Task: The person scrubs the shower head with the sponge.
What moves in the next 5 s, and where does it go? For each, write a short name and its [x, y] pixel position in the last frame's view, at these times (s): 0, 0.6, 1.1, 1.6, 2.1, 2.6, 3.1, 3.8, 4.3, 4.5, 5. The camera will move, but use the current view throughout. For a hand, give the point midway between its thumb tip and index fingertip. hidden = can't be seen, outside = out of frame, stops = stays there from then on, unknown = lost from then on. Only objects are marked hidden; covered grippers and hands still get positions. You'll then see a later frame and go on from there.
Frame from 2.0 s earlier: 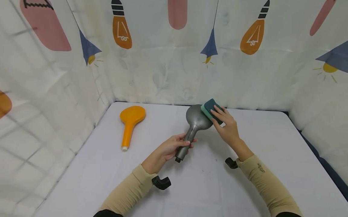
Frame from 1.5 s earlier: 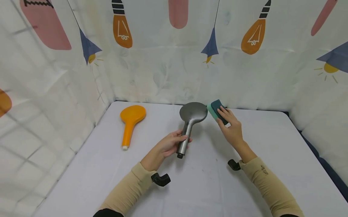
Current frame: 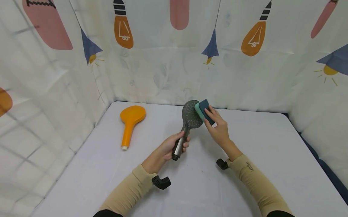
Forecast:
gray shower head: [188, 127] [187, 128] [190, 130] [191, 130] [191, 131] [191, 133] [187, 126] [188, 127] [187, 131] stops
green sponge: [204, 112] [195, 115] [204, 105] [191, 112] [206, 105] [198, 107] [203, 114] [207, 107] [190, 119] [193, 116] [203, 108]
right hand: [200, 115] [190, 123] [197, 112] [186, 122] [198, 111] [193, 115] [198, 122] [201, 114] [187, 128] [190, 126] [198, 115]

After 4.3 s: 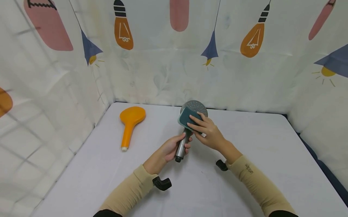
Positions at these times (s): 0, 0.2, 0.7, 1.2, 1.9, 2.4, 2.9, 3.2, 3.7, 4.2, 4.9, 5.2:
gray shower head: [187, 131] [188, 130] [190, 131] [189, 131] [190, 134] [186, 126] [183, 123] [182, 122] [182, 123] [174, 125] stops
green sponge: [190, 119] [192, 117] [203, 109] [190, 111] [186, 115] [208, 108] [199, 118] [209, 114] [210, 115] [209, 116] [207, 118] [205, 120]
left hand: [184, 134] [185, 135] [186, 137] [185, 138] [187, 140] [182, 134] [179, 129] [179, 128] [180, 129] [178, 131] [170, 125] [170, 124]
right hand: [186, 128] [189, 127] [197, 115] [186, 121] [182, 123] [203, 113] [196, 128] [204, 123] [206, 122] [206, 124] [204, 126] [202, 129]

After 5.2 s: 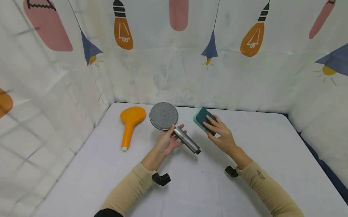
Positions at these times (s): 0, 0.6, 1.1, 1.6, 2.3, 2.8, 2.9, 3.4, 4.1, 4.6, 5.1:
green sponge: [204, 120] [199, 128] [194, 127] [199, 132] [197, 133] [189, 128] [190, 130] [189, 129] [197, 130] [205, 134] [197, 132]
left hand: [170, 124] [168, 124] [168, 121] [164, 121] [161, 121] [165, 121] [163, 121] [167, 121] [173, 123] [166, 122] [166, 123]
right hand: [202, 129] [197, 138] [192, 136] [195, 143] [194, 143] [185, 140] [187, 141] [187, 142] [196, 135] [201, 136] [194, 141]

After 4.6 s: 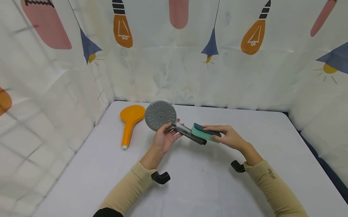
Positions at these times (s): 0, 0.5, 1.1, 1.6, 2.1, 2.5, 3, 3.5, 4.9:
green sponge: [205, 133] [197, 131] [190, 130] [195, 130] [198, 129] [195, 131] [194, 133] [201, 131] [201, 129]
right hand: [201, 134] [194, 140] [188, 141] [191, 140] [194, 140] [193, 142] [192, 145] [197, 140] [196, 139]

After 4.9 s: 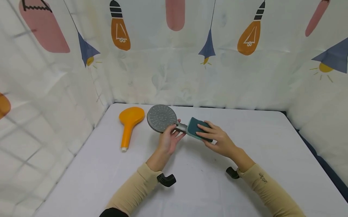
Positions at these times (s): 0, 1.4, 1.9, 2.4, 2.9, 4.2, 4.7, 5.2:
gray shower head: [173, 124] [167, 119] [168, 121] [167, 122] [169, 121] [172, 123] stops
green sponge: [199, 130] [205, 129] [206, 128] [204, 128] [204, 128] [191, 136] [190, 132] [190, 130]
left hand: [169, 123] [160, 118] [165, 120] [163, 120] [158, 118] [163, 122] [164, 121] [167, 122]
right hand: [195, 139] [203, 138] [204, 137] [203, 136] [202, 136] [188, 146] [188, 143] [188, 142]

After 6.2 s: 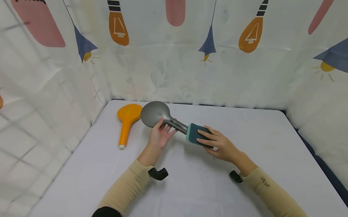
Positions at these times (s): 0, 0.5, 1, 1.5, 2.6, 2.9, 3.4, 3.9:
gray shower head: [167, 120] [173, 119] [165, 118] [165, 118] [173, 121] stops
green sponge: [198, 135] [188, 131] [202, 128] [202, 126] [192, 131] [188, 129] [190, 129] [188, 138]
left hand: [159, 117] [165, 118] [154, 115] [154, 115] [166, 120] [168, 122] [165, 121] [164, 121]
right hand: [194, 145] [187, 141] [198, 138] [198, 137] [189, 141] [186, 141] [188, 139] [186, 148]

